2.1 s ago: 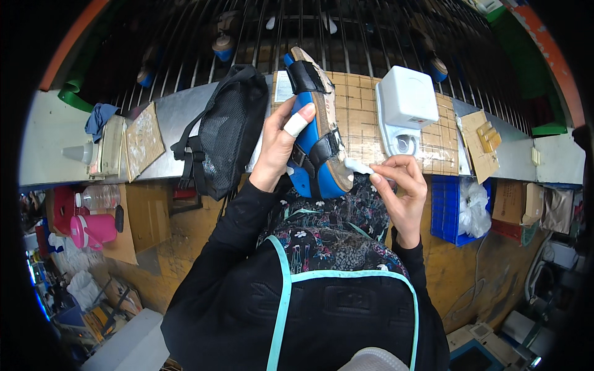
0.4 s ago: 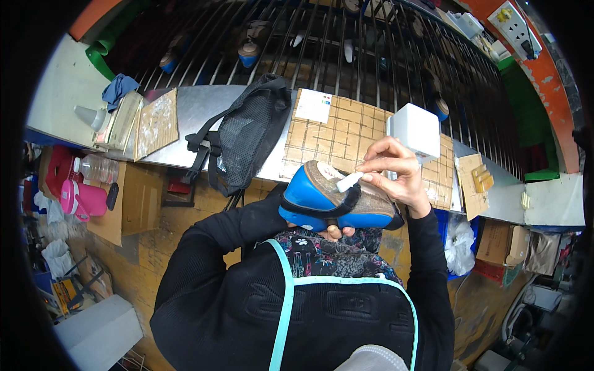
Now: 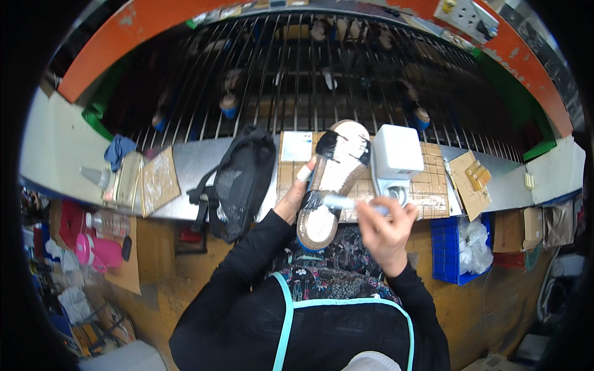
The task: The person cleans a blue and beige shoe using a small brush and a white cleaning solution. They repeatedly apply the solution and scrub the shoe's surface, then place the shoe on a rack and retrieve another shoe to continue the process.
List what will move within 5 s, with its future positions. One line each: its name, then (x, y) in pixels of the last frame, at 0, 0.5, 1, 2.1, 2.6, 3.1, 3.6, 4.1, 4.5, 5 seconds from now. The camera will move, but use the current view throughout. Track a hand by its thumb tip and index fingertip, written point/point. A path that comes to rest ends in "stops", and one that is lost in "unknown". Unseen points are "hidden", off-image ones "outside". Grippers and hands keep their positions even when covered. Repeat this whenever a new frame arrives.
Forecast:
blue and beige sandal with black straps: (332, 184) (336, 165) (315, 92) stops
small white brush: (357, 205) (374, 176) (455, 200) (445, 195) (446, 192) (448, 191) (444, 191) (446, 194) (455, 191) (448, 196)
left hand: (310, 155)/(337, 162) (302, 144)/(338, 156) (290, 98)/(319, 106) (327, 109)/(333, 110) (341, 110)/(341, 112) (340, 109)/(340, 110) (339, 111)/(338, 111) (334, 112)/(326, 104) (339, 114)/(333, 106) (340, 112)/(339, 107)
right hand: (359, 213)/(358, 202) (381, 178)/(381, 171) (461, 204)/(462, 196) (454, 191)/(449, 187) (454, 189)/(449, 187) (455, 189)/(449, 186) (452, 189)/(447, 186) (454, 193)/(449, 188) stops

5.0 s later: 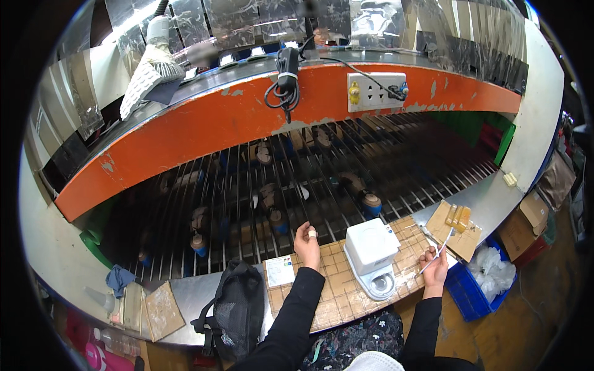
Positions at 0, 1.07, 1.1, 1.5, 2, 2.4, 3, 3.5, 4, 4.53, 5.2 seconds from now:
blue and beige sandal with black straps: (368, 198) (365, 207) (365, 204) (353, 189) (307, 243) (319, 268) (311, 312) (310, 313) (319, 308) (280, 283) (339, 297)
small white brush: (437, 253) (368, 192) (369, 190) (370, 157) (363, 242) (422, 298) (402, 281) (398, 283) (403, 293) (403, 286) (397, 280)
left hand: (310, 226)/(308, 221) (296, 229)/(310, 220) (296, 228)/(311, 219) (301, 224)/(321, 218) (282, 234)/(307, 228) (289, 254)/(330, 247) (271, 297)/(327, 297) (266, 300)/(320, 294) (283, 298)/(321, 290) (278, 324)/(258, 261) (345, 292)/(319, 275)
right hand: (445, 246)/(439, 246) (359, 214)/(374, 197) (360, 212)/(374, 194) (351, 178)/(371, 170) (334, 275)/(361, 251) (424, 298)/(425, 299) (407, 284)/(409, 283) (405, 284)/(407, 283) (408, 290)/(406, 295) (408, 285)/(411, 287) (403, 288)/(407, 280)

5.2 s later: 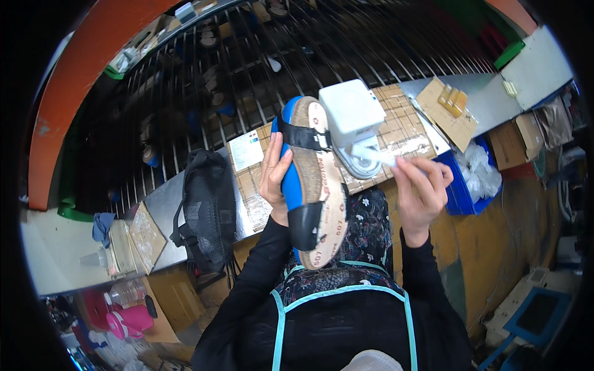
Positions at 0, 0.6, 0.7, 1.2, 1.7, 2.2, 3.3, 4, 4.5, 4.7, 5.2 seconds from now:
blue and beige sandal with black straps: (311, 180) (304, 189) (304, 189) (302, 191) (306, 191) (309, 195) (299, 191) (293, 183) (287, 180) (281, 177) (273, 171)
small white brush: (385, 159) (342, 160) (343, 152) (348, 146) (355, 148) (356, 161) (347, 169) (348, 190) (344, 204) (339, 176) (343, 199)
left hand: (321, 170)/(286, 150) (303, 181)/(299, 177) (302, 182)/(298, 178) (300, 183)/(298, 180) (306, 182)/(303, 179) (308, 185)/(306, 177) (297, 180)/(296, 175) (288, 169)/(285, 161) (282, 164)/(273, 157) (284, 167)/(265, 158) (279, 157)/(247, 149)
right hand: (392, 169)/(398, 160) (352, 171)/(353, 157) (353, 163)/(355, 148) (358, 154)/(360, 141) (367, 156)/(368, 143) (369, 165)/(367, 152) (362, 174)/(361, 161) (355, 195)/(356, 183) (354, 200)/(357, 189) (352, 181)/(352, 170) (350, 205)/(348, 194)

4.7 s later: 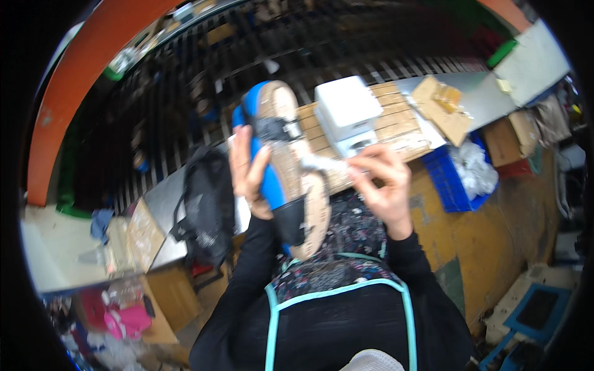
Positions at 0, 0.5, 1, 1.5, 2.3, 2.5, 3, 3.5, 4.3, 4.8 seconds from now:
blue and beige sandal with black straps: (281, 167) (273, 162) (276, 161) (275, 160) (281, 151) (277, 151) (273, 152) (277, 146) (308, 151) (321, 182)
small white brush: (338, 166) (342, 188) (333, 186) (337, 176) (340, 163) (343, 189) (340, 177) (343, 179) (339, 147) (343, 158)
left hand: (284, 157)/(266, 148) (279, 149)/(249, 140) (285, 151)/(256, 139) (277, 148)/(260, 134) (283, 141)/(262, 119) (270, 144)/(254, 122) (267, 149)/(256, 124) (269, 146)/(256, 121) (319, 190)/(300, 152) (335, 233)/(337, 192)
right hand: (350, 171)/(350, 160) (348, 195)/(347, 184) (338, 190)/(337, 179) (343, 183)/(345, 171) (348, 173)/(348, 162) (347, 194)/(346, 183) (345, 184)/(347, 173) (345, 186)/(345, 173) (338, 153)/(337, 140) (344, 165)/(341, 153)

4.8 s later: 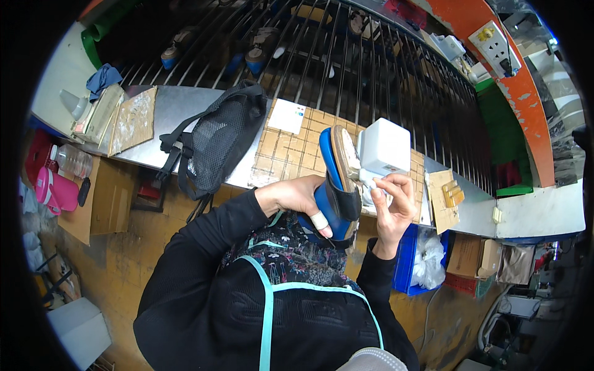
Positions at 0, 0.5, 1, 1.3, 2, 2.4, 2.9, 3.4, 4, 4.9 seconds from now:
blue and beige sandal with black straps: (338, 190) (337, 207) (308, 174) (290, 172) (330, 184) (320, 183) (320, 182) (323, 182) (311, 175) (312, 167)
small white brush: (374, 184) (376, 194) (387, 199) (386, 208) (367, 193) (359, 171) (359, 170) (370, 171) (342, 177) (343, 196)
left hand: (323, 238)/(342, 207) (326, 245)/(344, 222) (273, 138)/(322, 150) (260, 127)/(309, 144) (326, 171)/(332, 165) (322, 183)/(322, 167) (319, 175)/(325, 165) (316, 155)/(331, 163) (304, 154)/(314, 160) (309, 145)/(312, 147)
right hand: (371, 189)/(376, 179) (380, 196)/(383, 187) (391, 207)/(392, 205) (392, 209)/(392, 212) (367, 199)/(374, 192) (361, 179)/(367, 172) (363, 179)/(371, 168) (374, 179)/(381, 171) (344, 187)/(351, 179) (345, 203)/(353, 195)

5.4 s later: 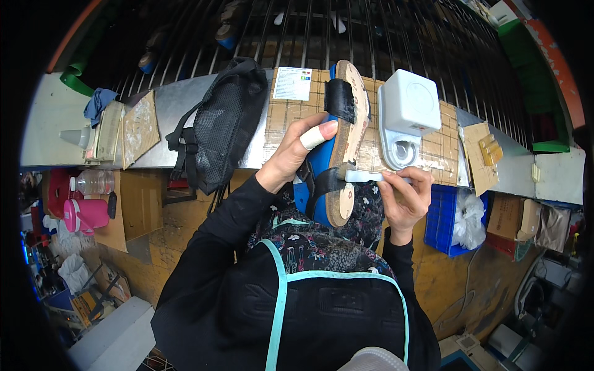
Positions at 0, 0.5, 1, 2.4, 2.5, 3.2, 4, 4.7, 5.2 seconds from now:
blue and beige sandal with black straps: (335, 144) (334, 141) (335, 142) (319, 143) (319, 143) (322, 161) (331, 198) (317, 128) (322, 131)
small white brush: (377, 176) (375, 177) (373, 174) (368, 187) (369, 187) (360, 175) (356, 170) (352, 196) (356, 177)
left hand: (332, 124)/(342, 125) (329, 121)/(339, 118) (329, 125)/(341, 122) (313, 120)/(320, 115) (312, 119)/(321, 116) (309, 119)/(334, 124) (329, 164)/(359, 197) (295, 96)/(326, 100) (305, 113)/(323, 111)
right hand: (375, 182)/(384, 172) (376, 184)/(385, 174) (378, 178)/(380, 168) (371, 194)/(379, 183) (371, 195)/(379, 184) (363, 177)/(369, 164) (368, 174)/(369, 161) (358, 200)/(366, 189) (360, 184)/(368, 174)

